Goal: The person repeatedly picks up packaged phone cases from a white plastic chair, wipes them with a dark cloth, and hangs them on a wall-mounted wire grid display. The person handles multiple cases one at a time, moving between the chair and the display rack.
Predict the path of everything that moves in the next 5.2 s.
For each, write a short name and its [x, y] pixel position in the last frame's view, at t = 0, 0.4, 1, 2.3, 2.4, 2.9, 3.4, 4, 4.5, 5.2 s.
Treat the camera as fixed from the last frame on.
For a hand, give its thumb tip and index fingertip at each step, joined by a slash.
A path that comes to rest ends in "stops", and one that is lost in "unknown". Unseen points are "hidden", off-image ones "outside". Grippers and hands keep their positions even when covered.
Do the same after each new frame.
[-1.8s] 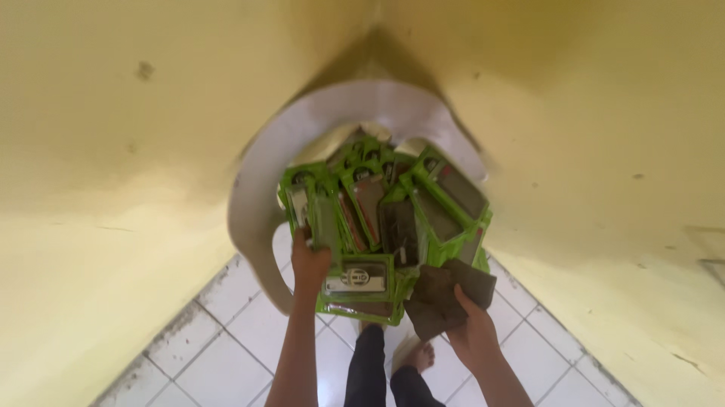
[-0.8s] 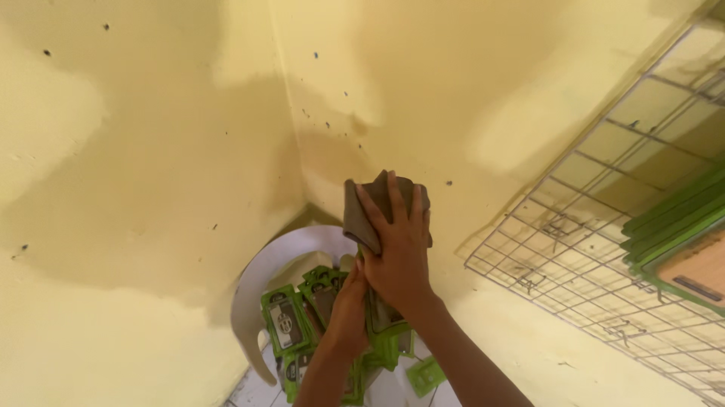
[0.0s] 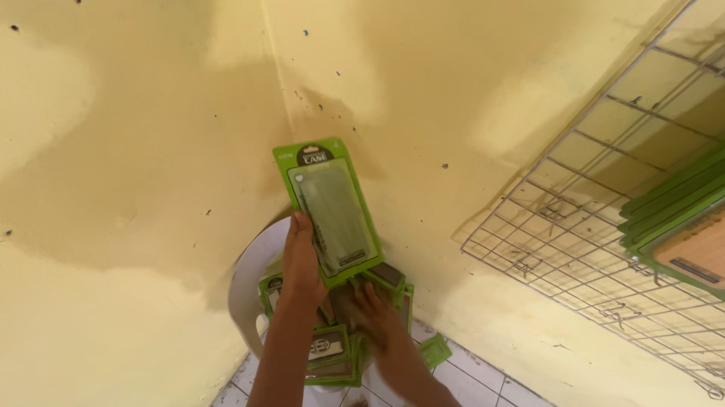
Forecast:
dark cloth: [357, 308] [432, 264] [367, 290] [351, 264] [355, 259] [364, 243] [355, 318] [360, 295] [357, 304] [357, 304]
packaged pale green phone case: [328, 211] [380, 242] [361, 234] [347, 231] [346, 229] [338, 195] [293, 242] [319, 351] [330, 338] outside
left hand: [300, 213]/[323, 201] [353, 236]/[349, 217] [321, 205]/[351, 201] [304, 181]/[341, 179] [303, 176]/[342, 179] [308, 181]/[346, 182] [268, 239]/[293, 230] [301, 360]/[305, 363] [323, 345]/[322, 343] [722, 285]/[721, 207]
right hand: [369, 339]/[361, 300] [409, 265]/[405, 246] [384, 318]/[369, 269] [333, 324]/[330, 260] [341, 313]/[333, 251] [344, 282]/[327, 236] [358, 341]/[347, 318] [344, 318]/[344, 303] [370, 323]/[368, 312] outside

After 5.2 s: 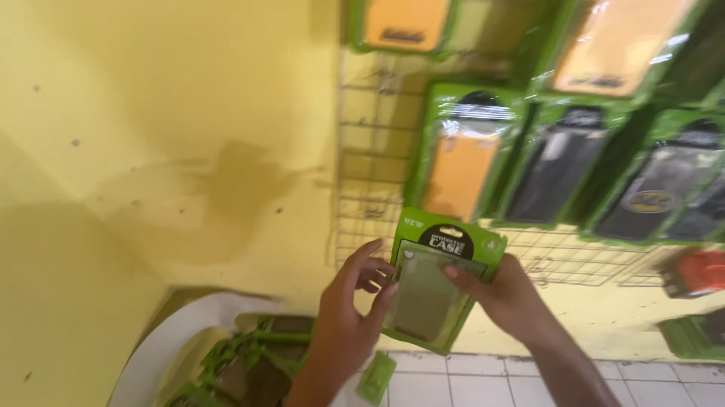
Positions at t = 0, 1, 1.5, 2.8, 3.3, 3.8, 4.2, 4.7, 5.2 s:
dark cloth: [270, 371] [270, 371] [270, 371] [270, 371] outside [285, 406] outside outside outside
packaged pale green phone case: [438, 283] outside outside hidden hidden hidden hidden hidden hidden
left hand: [394, 285]/[376, 239] outside outside outside outside outside outside outside outside
right hand: [451, 271]/[447, 256] outside outside [311, 383]/[308, 367] outside outside outside outside outside

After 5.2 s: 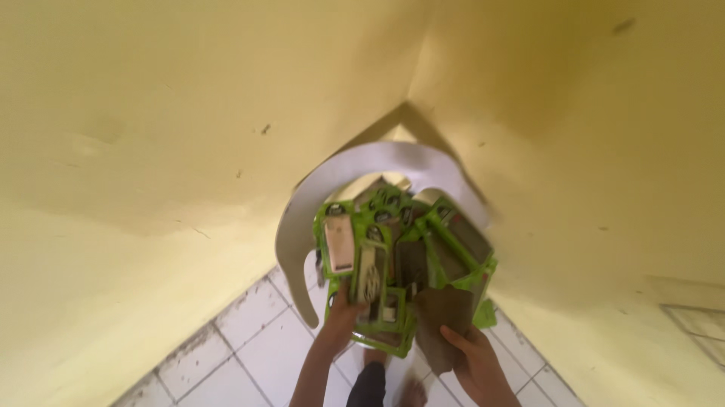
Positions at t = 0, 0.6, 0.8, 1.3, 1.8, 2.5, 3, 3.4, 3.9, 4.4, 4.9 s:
dark cloth: [442, 322] [628, 370] outside outside outside outside outside outside outside outside outside
packaged Juventus phone case: [369, 275] outside outside outside outside outside outside outside outside outside outside
left hand: [366, 306]/[350, 274] outside/[428, 383] outside outside outside outside outside outside [361, 353]/[389, 343] [369, 368]/[414, 363] outside/[390, 397]
right hand: [449, 329]/[442, 315] outside/[628, 373] outside outside outside outside outside outside outside outside outside

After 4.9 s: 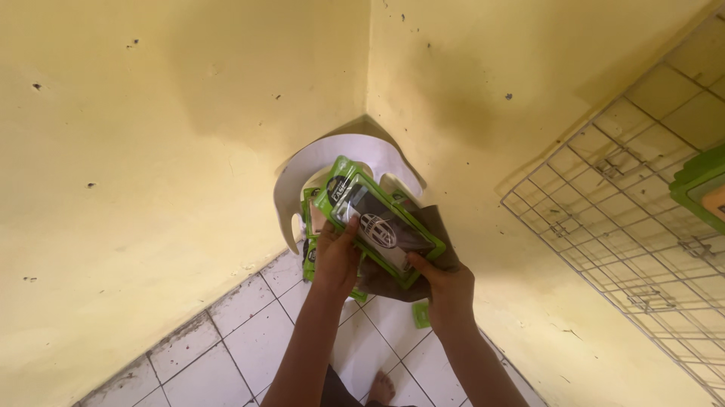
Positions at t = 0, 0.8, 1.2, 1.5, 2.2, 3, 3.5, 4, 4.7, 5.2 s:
dark cloth: [421, 260] [377, 234] [363, 226] [371, 224] stops
packaged Juventus phone case: [379, 226] [333, 237] [335, 241] [347, 252] [514, 325] outside hidden hidden hidden hidden
left hand: [355, 216]/[355, 208] [321, 227]/[319, 227] [325, 228]/[323, 227] [338, 229]/[339, 229] [517, 298]/[516, 298] outside unknown
right hand: [415, 258]/[418, 246] [379, 243]/[379, 246] [367, 243]/[369, 240] [371, 243]/[364, 248] [543, 335]/[535, 323] outside unknown

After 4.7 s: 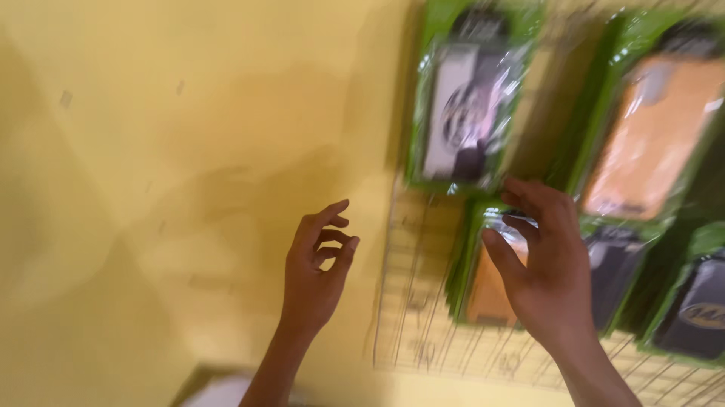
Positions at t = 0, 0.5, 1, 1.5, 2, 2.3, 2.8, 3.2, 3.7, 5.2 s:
left hand: [356, 242]/[347, 205] outside outside outside outside outside outside outside outside outside
right hand: [487, 236]/[510, 187] outside outside outside outside outside outside outside outside outside

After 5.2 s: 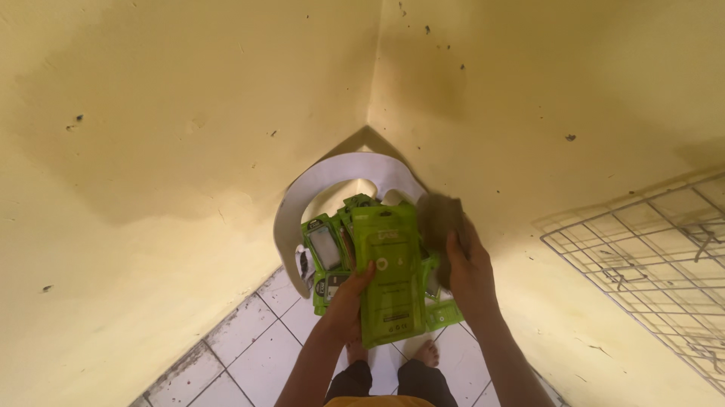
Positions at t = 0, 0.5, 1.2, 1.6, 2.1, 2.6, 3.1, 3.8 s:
dark cloth: [439, 232] [383, 233] [397, 264] [399, 309] [392, 258] [372, 262] [383, 258] hidden
packaged pink phone case: [389, 275] [372, 267] [388, 245] [364, 235] [346, 279] [351, 292] [508, 255] hidden
left hand: [369, 264]/[389, 258] [358, 252]/[381, 236] [354, 236]/[378, 238] [327, 238]/[347, 232] [322, 302]/[341, 297] [332, 315]/[346, 311] [485, 289]/[472, 249] unknown
right hand: [453, 235]/[455, 211] [373, 276]/[363, 234] [389, 314]/[376, 276] [406, 343]/[386, 325] [402, 278]/[406, 274] [377, 281]/[382, 273] [477, 287]/[470, 273] unknown

